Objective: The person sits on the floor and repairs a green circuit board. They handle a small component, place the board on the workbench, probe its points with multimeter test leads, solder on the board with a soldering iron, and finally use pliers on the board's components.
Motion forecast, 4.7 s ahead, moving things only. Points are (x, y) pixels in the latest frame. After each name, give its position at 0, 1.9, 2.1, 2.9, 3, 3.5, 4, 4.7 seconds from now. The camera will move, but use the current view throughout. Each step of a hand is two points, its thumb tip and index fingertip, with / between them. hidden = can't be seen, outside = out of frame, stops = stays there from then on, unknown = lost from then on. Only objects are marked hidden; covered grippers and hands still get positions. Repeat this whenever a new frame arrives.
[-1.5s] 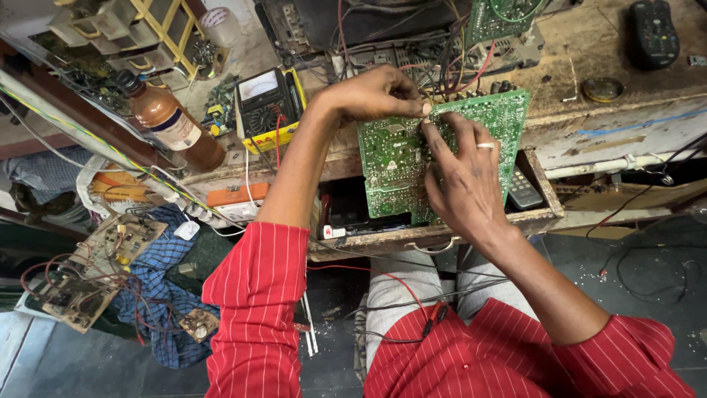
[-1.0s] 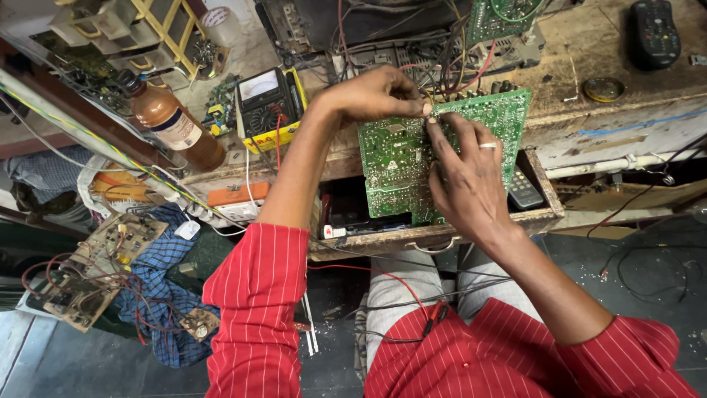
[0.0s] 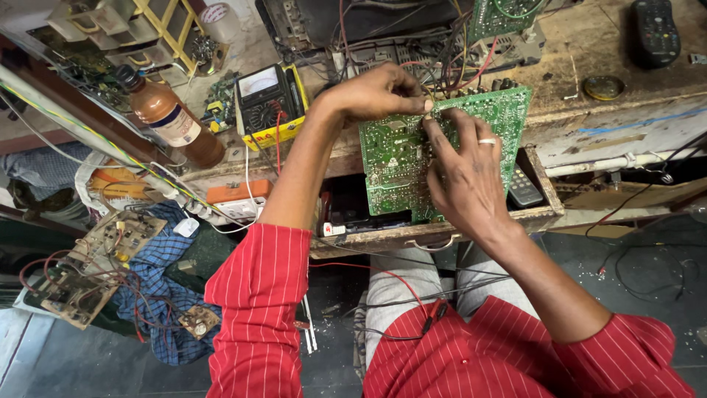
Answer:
large green circuit board: (442, 155) hidden (445, 143) (444, 148) (444, 146) (442, 141) (443, 122) (447, 148)
red multimeter probe with lead: (440, 310) (440, 310) (433, 309) (545, 195) (539, 185) (547, 161) (561, 122) (541, 158)
right hand: (435, 167)/(431, 117) (471, 321)/(456, 310) (440, 319)/(428, 311) (531, 202)/(532, 185) (524, 186)/(528, 172) (520, 158)/(524, 143) (525, 128)/(536, 106) (516, 134)/(522, 113)

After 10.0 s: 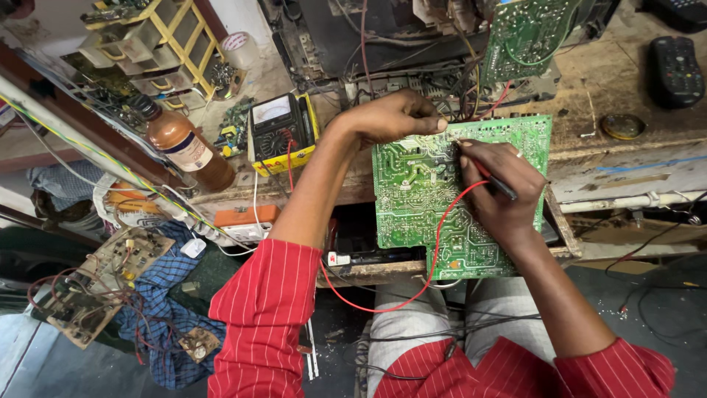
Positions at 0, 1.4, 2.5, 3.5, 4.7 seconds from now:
left hand: (444, 130)/(438, 135) (443, 129)/(436, 137) (434, 149)/(435, 139) (432, 143)/(432, 140) (432, 134)/(433, 138)

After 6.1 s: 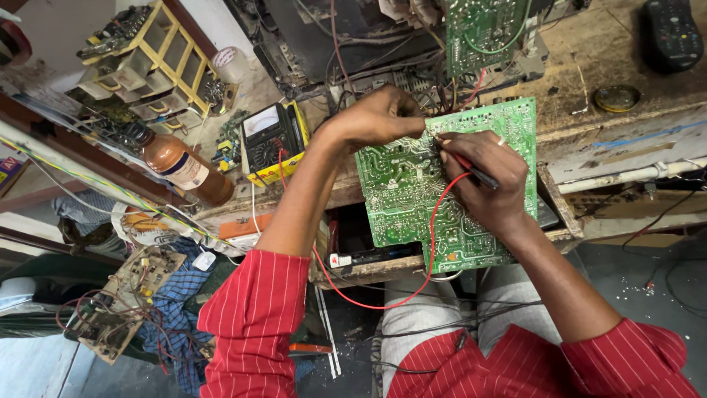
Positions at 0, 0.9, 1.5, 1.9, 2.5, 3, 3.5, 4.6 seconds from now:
red multimeter probe with lead: (468, 166) (577, 202) (696, 255) (669, 111) (647, 104) (634, 104) (625, 106) (513, 193)
left hand: (419, 127)/(416, 131) (412, 135)/(415, 127) (480, 377)/(489, 298) (429, 320)/(427, 295) (437, 314)/(436, 301) (440, 310)/(443, 298) (440, 311)/(441, 301) (385, 111)/(389, 97)
right hand: (444, 154)/(447, 144) (546, 179)/(550, 169) (642, 214)/(649, 212) (641, 101)/(647, 96) (623, 98)/(629, 96) (616, 107)/(620, 97) (609, 107)/(615, 95) (514, 192)/(496, 160)

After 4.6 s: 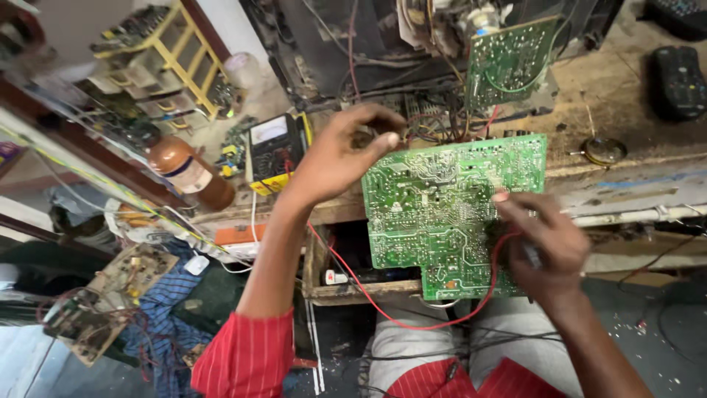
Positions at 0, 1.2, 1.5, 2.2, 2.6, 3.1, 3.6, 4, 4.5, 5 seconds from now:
red multimeter probe with lead: (517, 230) (461, 196) (461, 195) (463, 197) (464, 196) (464, 199) (456, 197) stops
left hand: (395, 138)/(399, 124) (432, 145)/(436, 142) stops
right hand: (518, 229)/(502, 196) (454, 207)/(444, 180) (451, 205)/(444, 179) (452, 203)/(445, 178) (451, 201)/(446, 178) (453, 205)/(446, 180) (444, 208)/(436, 179) (445, 214)/(435, 185) (451, 203)/(446, 179) (447, 212)/(439, 184)

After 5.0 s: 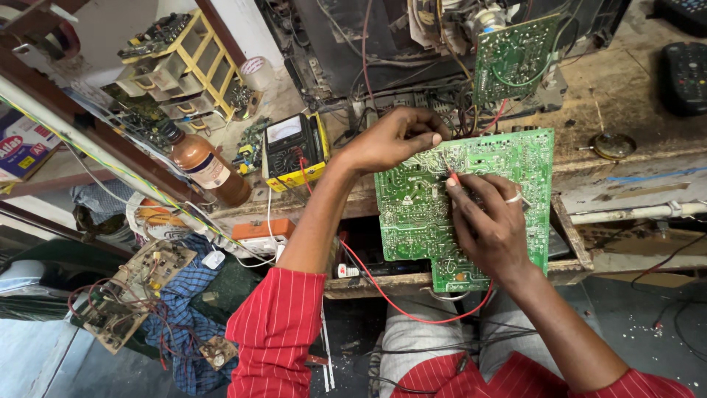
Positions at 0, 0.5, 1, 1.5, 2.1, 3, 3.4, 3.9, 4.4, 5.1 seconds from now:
red multimeter probe with lead: (466, 193) (465, 191) (468, 188) (469, 189) (469, 190) (469, 195) (532, 329) (556, 357) stops
right hand: (457, 206)/(449, 178) (459, 204)/(449, 176) (463, 204)/(453, 175) (464, 202)/(454, 174) (463, 202)/(454, 175) (467, 207)/(465, 180) (518, 336)/(517, 298) outside outside outside

